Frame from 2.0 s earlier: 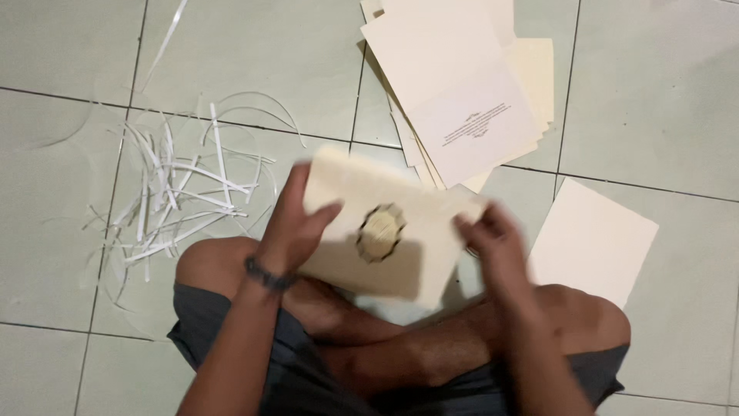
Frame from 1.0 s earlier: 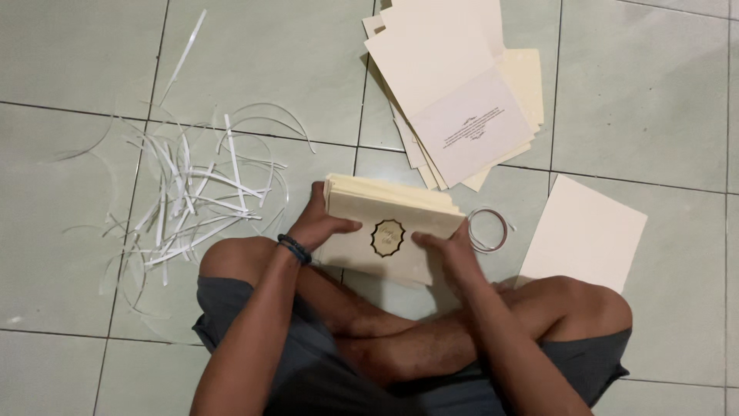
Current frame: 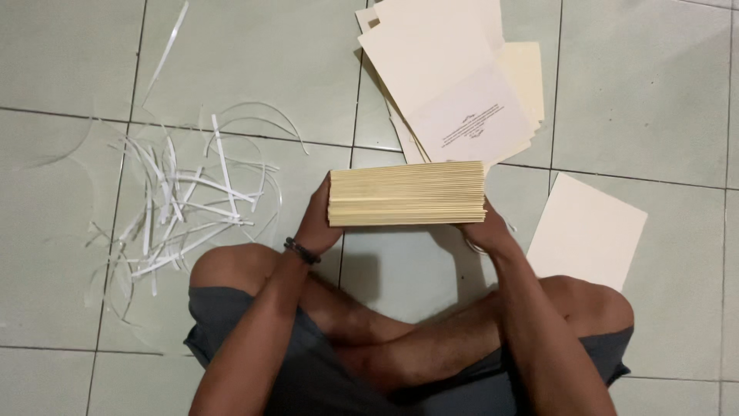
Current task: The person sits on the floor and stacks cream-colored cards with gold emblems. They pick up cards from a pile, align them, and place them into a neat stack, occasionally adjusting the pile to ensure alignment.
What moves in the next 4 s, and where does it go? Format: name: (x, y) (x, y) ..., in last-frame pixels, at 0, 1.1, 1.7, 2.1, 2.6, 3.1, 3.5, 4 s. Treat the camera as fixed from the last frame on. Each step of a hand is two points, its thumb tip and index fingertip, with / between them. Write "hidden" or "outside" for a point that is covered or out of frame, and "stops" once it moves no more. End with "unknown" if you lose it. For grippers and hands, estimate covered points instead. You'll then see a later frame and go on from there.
thick stack of cream cards with gold emblems: (406, 194) (406, 188) (402, 197) (458, 197) (610, 169) (632, 171) (627, 174) (628, 177)
left hand: (354, 214)/(352, 172) (351, 215)/(353, 183) (352, 212)/(352, 182) (419, 207)/(404, 167) (563, 174)/(549, 165) (581, 178)/(567, 176) (548, 189)/(554, 173) (423, 156)/(408, 139)
right hand: (456, 211)/(469, 162) (403, 233)/(386, 154) (431, 226)/(434, 180) (509, 170)/(510, 144) (652, 180)/(675, 192) (666, 183)/(705, 197) (665, 188)/(667, 183) (532, 100)/(546, 85)

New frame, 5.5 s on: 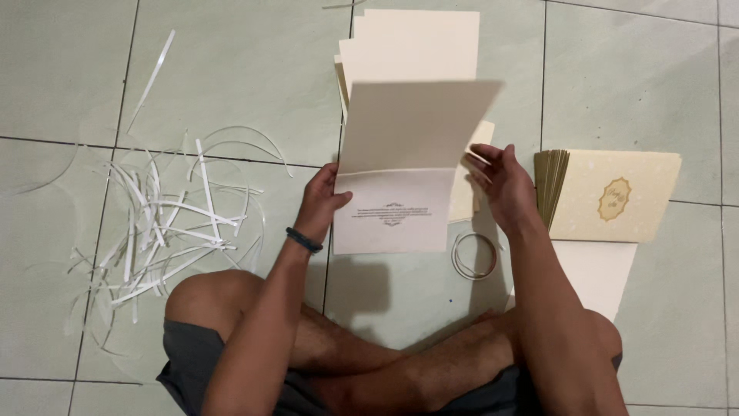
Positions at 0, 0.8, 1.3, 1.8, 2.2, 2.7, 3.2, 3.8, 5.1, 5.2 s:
cream folding card with gold emblem: (402, 171) (399, 248) (365, 275) (393, 259) (393, 259) hidden hidden hidden hidden hidden
cream folding card with gold emblem: hidden (420, 176) (420, 176) (416, 185) (439, 159) (399, 234) (398, 240) hidden hidden hidden
cream folding card with gold emblem: hidden hidden hidden hidden hidden (445, 157) (472, 130) (393, 249) hidden hidden
left hand: (353, 194)/(349, 163) (373, 202)/(375, 194) (345, 226)/(346, 220) (361, 225)/(370, 201) (359, 206)/(366, 198) (376, 210)/(372, 195) (359, 224)/(363, 189) (358, 221)/(355, 189) (365, 211)/(357, 192) (366, 214)/(358, 193)
right hand: (510, 146)/(475, 146) (408, 227)/(415, 223) (456, 238)/(456, 245) (427, 190)/(426, 146) (475, 137)/(484, 129) (425, 200)/(418, 194) (510, 126)/(523, 117) (406, 213)/(407, 208) (438, 199)/(439, 182) (449, 208)/(447, 184)

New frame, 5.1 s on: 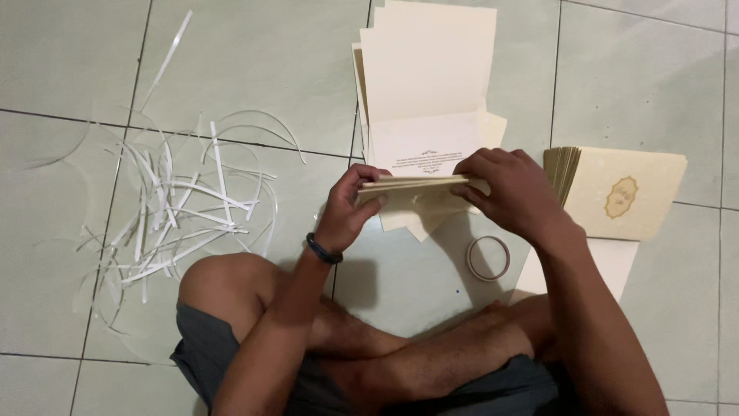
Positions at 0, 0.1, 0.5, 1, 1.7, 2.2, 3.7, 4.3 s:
cream folding card with gold emblem: (425, 113) (425, 113) (425, 113) (425, 113) (425, 113) (425, 107) (450, 146) (406, 250)
gathered stack of cream cards: (421, 191) (427, 194) (426, 192) (448, 245) (407, 245) (407, 245) (407, 245) hidden
left hand: (386, 199)/(379, 180) (386, 202)/(379, 182) (385, 196)/(382, 177) (409, 234)/(401, 214) (362, 234)/(336, 200) (404, 216)/(398, 191) (403, 217)/(385, 195) (402, 238)/(401, 202)
right hand: (459, 190)/(460, 174) (469, 200)/(467, 176) (475, 199)/(476, 187) (474, 234)/(468, 215) (458, 140)/(481, 112) (458, 116)/(483, 84) (495, 115)/(485, 107) (452, 161)/(447, 149)

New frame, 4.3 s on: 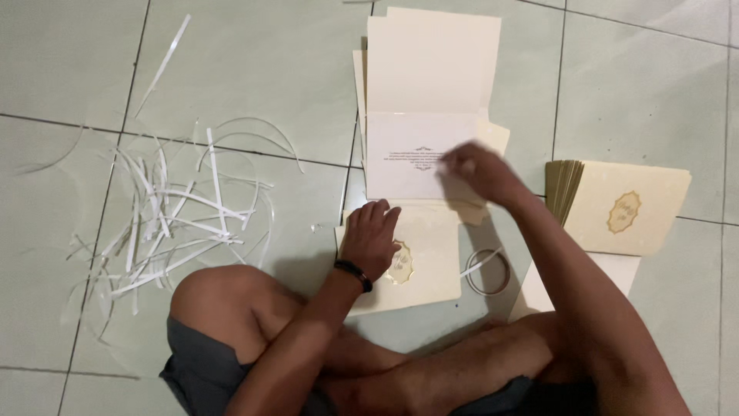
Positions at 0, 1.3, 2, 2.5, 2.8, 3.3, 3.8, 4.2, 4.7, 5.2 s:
cream folding card with gold emblem: (428, 113) (431, 136) (406, 264) (406, 264) hidden hidden hidden hidden hidden hidden
cream folding card with gold emblem: hidden hidden (441, 148) (459, 195) (408, 242) (408, 242) (408, 242) hidden hidden hidden
cream folding card with gold emblem: hidden (437, 71) (437, 71) (437, 71) (437, 71) (436, 110) (422, 143) (438, 230) (403, 258) (403, 258)
left hand: (398, 248)/(397, 211) (361, 217)/(381, 193) (389, 258)/(394, 211) (365, 223)/(380, 193) (400, 252)/(405, 202) (394, 255)/(398, 192) (396, 254)/(394, 196) (342, 199)/(349, 175) (393, 251)/(392, 206) (384, 245)/(392, 207)
right hand: (449, 171)/(445, 157) (494, 116)/(490, 98) (462, 159)/(478, 111) (501, 175)/(501, 157) (449, 181)/(443, 166) (535, 86)/(500, 104) (471, 139)/(468, 125) (488, 199)/(476, 175) (469, 178)/(472, 138) (492, 144)/(494, 137)

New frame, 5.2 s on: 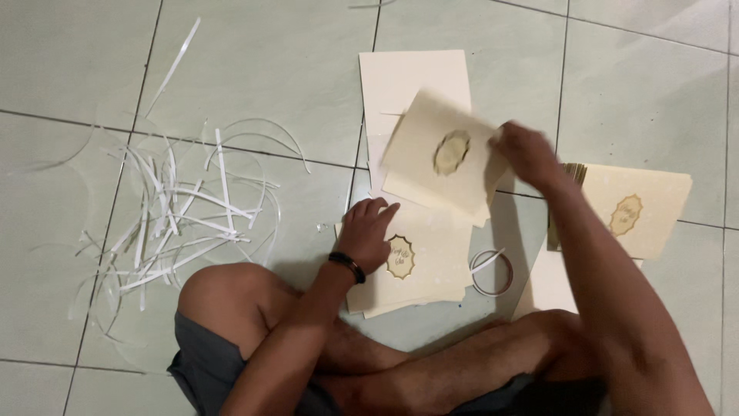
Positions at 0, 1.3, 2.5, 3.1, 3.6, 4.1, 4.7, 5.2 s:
cream folding card with gold emblem: (448, 153) (409, 263) hidden hidden hidden hidden hidden hidden
cream folding card with gold emblem: hidden (485, 127) (410, 275) (410, 275) (410, 275) hidden hidden hidden
cream folding card with gold emblem: (410, 92) (410, 92) (432, 128) (432, 173) (473, 185) (426, 280) (440, 275) hidden
left hand: (388, 245)/(395, 207) (378, 224)/(393, 194) (402, 249)/(395, 210) (403, 250)/(395, 209) (386, 247)/(386, 208) (396, 259)/(387, 215) (405, 194)/(398, 155) (396, 194)/(398, 174)
right hand: (495, 147)/(497, 139) (550, 120)/(539, 117) (486, 147)/(486, 123) (471, 149)/(465, 134) (531, 153)/(518, 133) (427, 245)/(421, 214) (450, 250)/(433, 227) (448, 228)/(442, 204)

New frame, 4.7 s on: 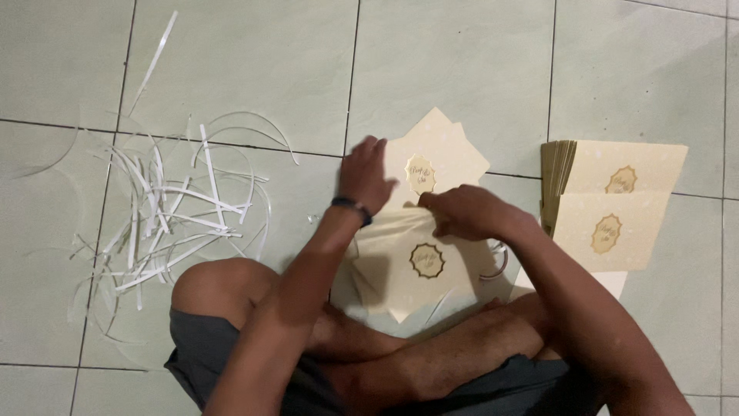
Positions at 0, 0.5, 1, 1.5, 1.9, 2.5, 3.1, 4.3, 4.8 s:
gathered stack of cream cards: hidden (427, 233) (428, 238) (390, 169) (372, 154) (397, 155) (377, 151) (262, 84) (356, 126)
thin roll of tape: (490, 259) (490, 259) (490, 259) (490, 259) (490, 259) (490, 259) (422, 209) (418, 219) (418, 219)
left hand: (394, 182)/(385, 142) (386, 182)/(388, 162) (399, 240)/(402, 196) (357, 193)/(363, 148) (348, 186)/(311, 117) (362, 186)/(333, 131) (343, 168)/(329, 144) (232, 127)/(209, 112) (323, 156)/(306, 131)
right hand: (440, 235)/(423, 213) (438, 214)/(431, 190) (440, 215)/(436, 189) (421, 172)/(421, 155) (429, 170)/(423, 141) (429, 190)/(435, 149) (433, 175)/(437, 176) (412, 169)/(447, 129) (444, 165)/(434, 132)

